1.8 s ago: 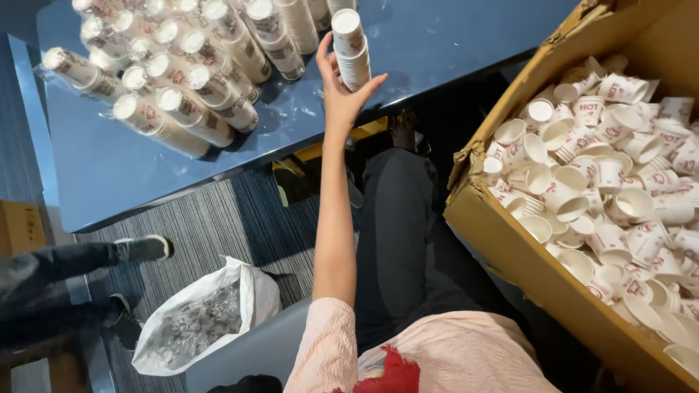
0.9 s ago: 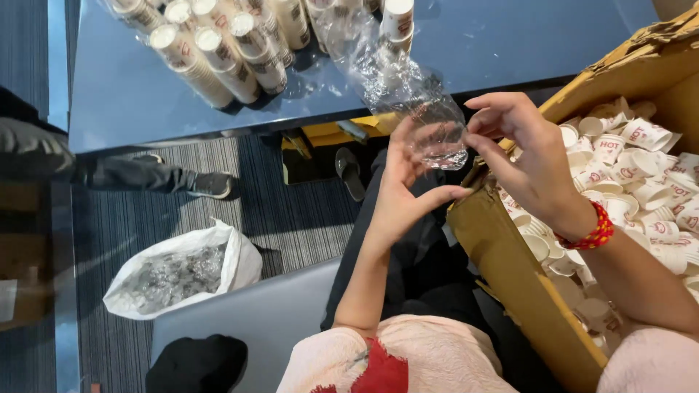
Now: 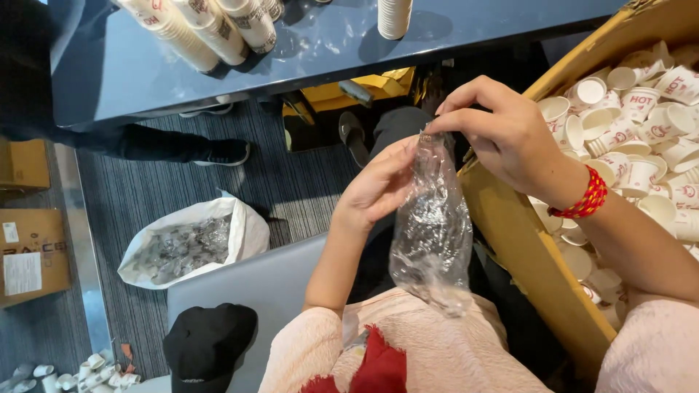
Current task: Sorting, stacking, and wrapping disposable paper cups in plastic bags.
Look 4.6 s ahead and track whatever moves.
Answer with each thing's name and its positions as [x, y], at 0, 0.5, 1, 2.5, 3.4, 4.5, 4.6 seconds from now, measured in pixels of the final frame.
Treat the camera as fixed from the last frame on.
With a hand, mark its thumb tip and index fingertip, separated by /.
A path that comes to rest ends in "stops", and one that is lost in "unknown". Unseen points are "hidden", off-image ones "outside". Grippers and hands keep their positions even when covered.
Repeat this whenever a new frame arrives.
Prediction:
clear plastic sleeve bag: [431, 224] [380, 114] outside outside outside outside outside
left hand: [410, 139]/[434, 133] [402, 38]/[402, 40] outside outside outside outside outside
right hand: [467, 128]/[436, 125] [428, 25]/[419, 45] outside outside outside outside outside

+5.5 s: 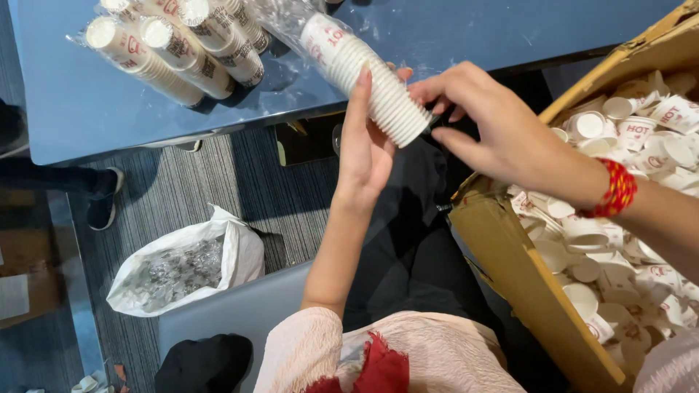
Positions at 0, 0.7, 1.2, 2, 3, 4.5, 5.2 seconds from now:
stack of white paper cups: [366, 81] [463, 213] [458, 229] [464, 227] [468, 263] [477, 255] [430, 241]
clear plastic sleeve bag: [333, 55] [429, 213] [438, 245] [452, 244] [461, 303] [467, 285] [413, 248]
left hand: [361, 77]/[387, 66] [453, 263]/[427, 246] [451, 264]/[436, 227] [465, 264]/[444, 225] [452, 234]/[443, 231] [463, 232]/[489, 228] [457, 249]/[476, 237]
right hand: [438, 136]/[418, 98] [496, 227]/[460, 198] [522, 272]/[522, 211] [479, 276]/[495, 244] [490, 282]/[484, 279] [486, 285]/[484, 288] [475, 275]/[459, 265]

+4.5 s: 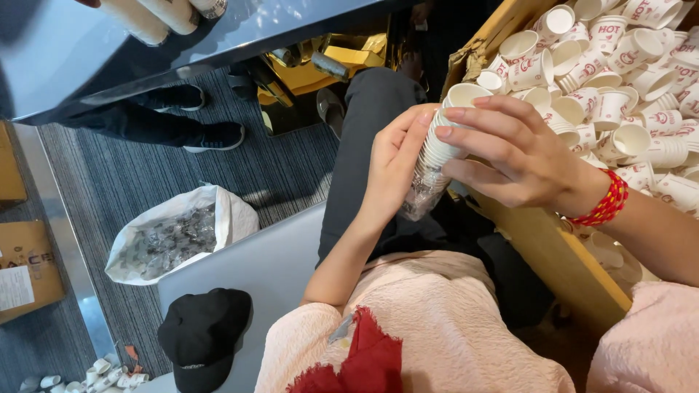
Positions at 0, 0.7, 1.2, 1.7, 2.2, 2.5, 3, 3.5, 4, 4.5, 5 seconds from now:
stack of white paper cups: [442, 147] [393, 131] [377, 132] [392, 142] [424, 143] [455, 114] [407, 213] [400, 205] [411, 139] [498, 119] [456, 171]
clear plastic sleeve bag: [433, 172] [373, 132] [363, 129] [382, 142] [426, 141] [451, 116] [404, 218] [399, 209] [416, 131] [501, 115] [459, 165]
left hand: [424, 119]/[450, 115] [415, 123]/[434, 111] [431, 125]/[450, 120] [419, 127]/[440, 126] [412, 127]/[428, 109] [362, 111]/[368, 81] [440, 151]/[444, 137] [372, 231]/[408, 216] [429, 164]/[412, 127] [381, 151]/[375, 93] [469, 212]/[433, 145]
right hand: [451, 169]/[447, 164] [439, 159]/[423, 150] [441, 179]/[428, 169] [448, 184]/[434, 171] [454, 177]/[447, 167] [473, 133]/[478, 120] [458, 133]/[462, 121] [451, 129]/[453, 119] [443, 182]/[441, 133] [519, 125]/[535, 109] [479, 149]/[475, 141]

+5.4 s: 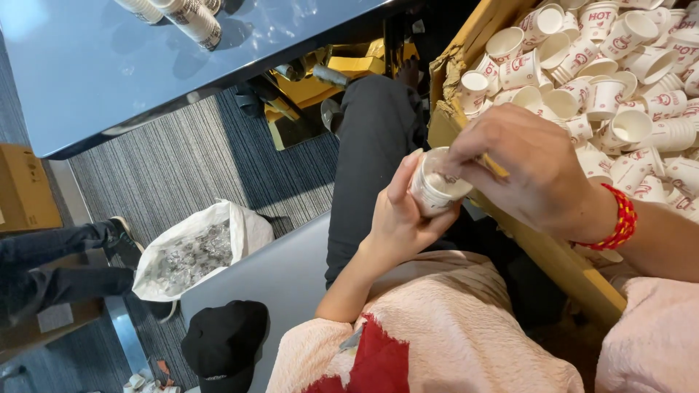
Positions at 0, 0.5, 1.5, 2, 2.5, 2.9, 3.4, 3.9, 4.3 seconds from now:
stack of white paper cups: [439, 183] [424, 215] outside outside stops
clear plastic sleeve bag: [439, 183] [422, 226] outside outside stops
stack of white paper cups: [552, 128] [552, 128] [552, 128] [552, 128] [552, 128] [539, 127] [544, 87] [510, 103] [511, 128]
left hand: [459, 204]/[413, 160] [413, 213]/[393, 141] [282, 10]/[245, 7] [287, 17]/[243, 1] [486, 161]/[483, 148] [484, 148]/[479, 143] [481, 154]/[473, 149] stops
right hand: [448, 168]/[457, 158] [442, 185]/[433, 169] [462, 251]/[429, 234] [447, 242]/[429, 229] [481, 223]/[453, 203] [561, 123]/[553, 99] [561, 70]/[552, 61] [517, 102]/[503, 86] [523, 111]/[499, 109]

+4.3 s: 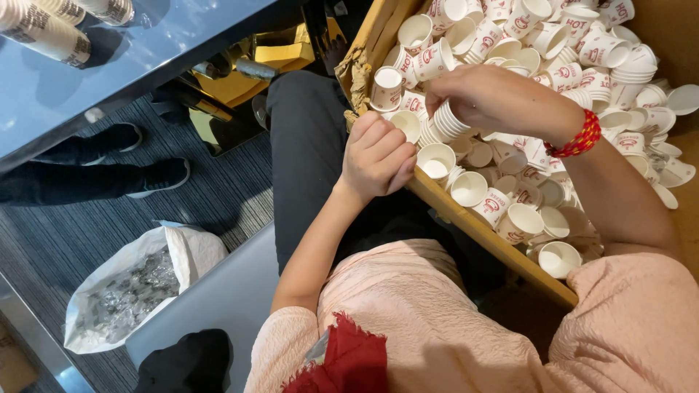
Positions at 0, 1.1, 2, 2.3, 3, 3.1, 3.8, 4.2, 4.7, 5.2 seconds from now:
stack of white paper cups: [448, 122] [518, 59] [488, 72] [485, 75] [496, 38] [497, 26] [460, 43] outside [457, 46] [455, 47]
right hand: [457, 104]/[433, 105] [545, 40]/[533, 36] [493, 65]/[483, 48] [487, 72]/[465, 64] [510, 36]/[483, 21] [516, 25]/[485, 8] [471, 41]/[456, 15] outside [489, 42]/[450, 12] [485, 52]/[449, 24]

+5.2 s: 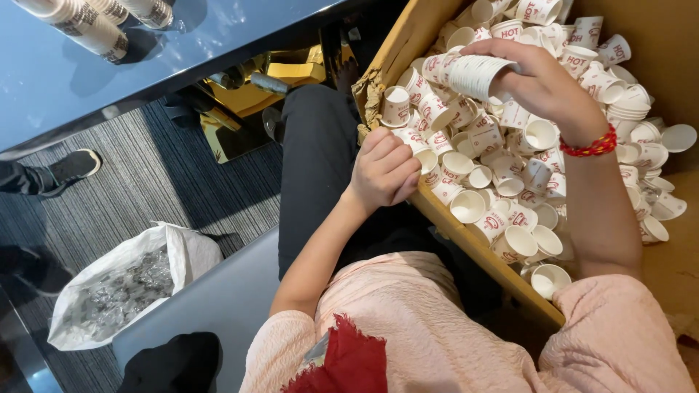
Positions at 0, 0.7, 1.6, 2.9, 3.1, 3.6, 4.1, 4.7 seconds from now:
stack of white paper cups: [472, 75] [474, 67] [455, 105] [494, 163] [498, 167] [452, 172] [440, 153] [457, 103]
left hand: [420, 169]/[415, 163] [419, 168]/[414, 162] [418, 169]/[414, 162] [420, 168]/[414, 161] [420, 167]/[416, 157] [421, 168]/[415, 158] [421, 166]/[413, 158] [418, 185]/[373, 92]
right hand: [499, 82]/[468, 53] [514, 72]/[471, 48] [488, 118]/[436, 88] [539, 160]/[460, 139] [535, 171]/[460, 159] [486, 187]/[415, 158] [469, 171]/[410, 118] [443, 168]/[455, 76]

